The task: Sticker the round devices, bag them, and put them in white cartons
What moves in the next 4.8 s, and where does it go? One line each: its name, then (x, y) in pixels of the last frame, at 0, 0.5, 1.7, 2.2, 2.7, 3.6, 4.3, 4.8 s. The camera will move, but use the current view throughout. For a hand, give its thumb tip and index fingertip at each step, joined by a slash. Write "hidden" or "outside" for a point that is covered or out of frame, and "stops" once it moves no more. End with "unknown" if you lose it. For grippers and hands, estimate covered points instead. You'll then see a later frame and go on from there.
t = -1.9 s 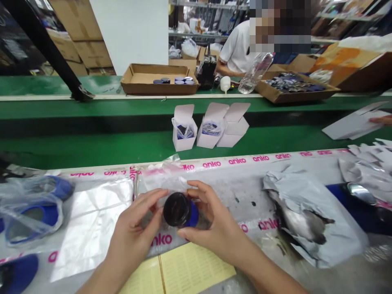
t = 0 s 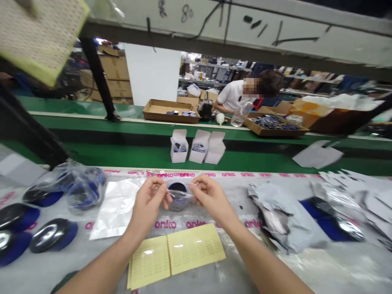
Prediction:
round black and blue device: (178, 196) (182, 202) hidden hidden hidden hidden hidden (188, 150)
clear plastic bag: (178, 194) (178, 201) hidden hidden hidden hidden hidden (189, 149)
bagged round blue device: (83, 194) (83, 194) (83, 194) (84, 204) (73, 190) outside outside outside
left hand: (171, 185)/(168, 188) (169, 192)/(171, 188) (184, 214)/(184, 216) (166, 210)/(169, 201) outside (10, 187)/outside (7, 188)/outside outside
right hand: (190, 187)/(195, 190) (184, 208)/(178, 195) unknown

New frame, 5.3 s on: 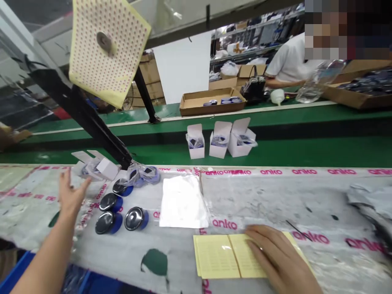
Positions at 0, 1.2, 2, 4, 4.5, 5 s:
round black and blue device: (136, 219) (147, 219) (252, 202) (246, 203) (241, 205) (241, 208)
yellow sticker sheet: (239, 256) (244, 259) (248, 255) (243, 253) stops
left hand: (92, 173)/(74, 166) (158, 224)/(127, 206) (252, 214)/(240, 173) unknown
right hand: (252, 243)/(244, 233) (275, 247)/(266, 234) (286, 228)/(278, 218) (243, 217)/(240, 187) (275, 224)/(264, 199) (243, 223)/(237, 194)

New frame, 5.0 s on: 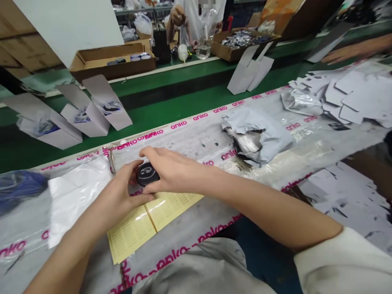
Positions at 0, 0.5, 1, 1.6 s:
left hand: (157, 190)/(146, 161) (159, 180)/(143, 147) (180, 210)/(182, 181) (170, 198)/(176, 190)
right hand: (146, 189)/(139, 162) (199, 178)/(196, 173) (193, 198)/(185, 180) (186, 200)/(178, 177)

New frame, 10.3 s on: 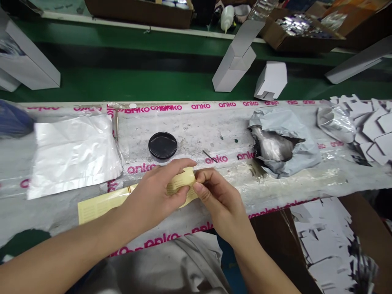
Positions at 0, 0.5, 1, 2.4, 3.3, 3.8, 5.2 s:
round black and blue device: (163, 145) (163, 145) (163, 145) (163, 157) (161, 156) stops
left hand: (184, 187)/(195, 165) (184, 188)/(194, 165) (183, 185)/(192, 178) (167, 167)/(166, 138) (163, 167)/(166, 137) (165, 166)/(166, 138) (167, 166)/(167, 138)
right hand: (197, 181)/(197, 188) (198, 185)/(198, 191) (218, 158)/(219, 164) (170, 156)/(171, 162) (173, 154)/(173, 160) (173, 155)/(173, 159) (176, 157)/(172, 160)

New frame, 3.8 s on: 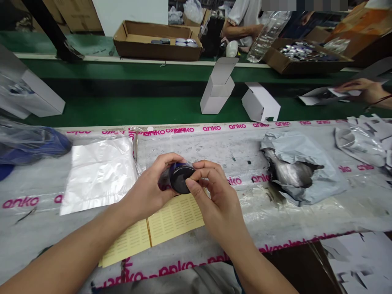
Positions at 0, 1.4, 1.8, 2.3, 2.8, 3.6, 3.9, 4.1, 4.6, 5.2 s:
round black and blue device: (178, 178) (179, 179) (189, 179) (183, 172) (186, 161) (191, 159) (191, 159) (191, 159) (191, 159) hidden
clear plastic bag: hidden hidden hidden (91, 177) (100, 176) (95, 189) (145, 178) (147, 174) (152, 197) (142, 157)
left hand: (181, 188)/(183, 161) (183, 188)/(185, 162) (185, 188)/(182, 161) (177, 184)/(177, 151) (102, 158)/(98, 155) (87, 175)/(82, 185) (144, 168)/(129, 176) (134, 145)/(142, 124) (135, 162)/(162, 162) (116, 147)/(126, 148)
right hand: (191, 179)/(190, 183) (193, 181)/(189, 183) (200, 173)/(205, 172) (189, 173)/(190, 157) (175, 171)/(175, 153) (134, 196)/(137, 207) (138, 184)/(141, 191) (156, 180)/(147, 185) (178, 190)/(184, 187) (173, 151)/(189, 149)

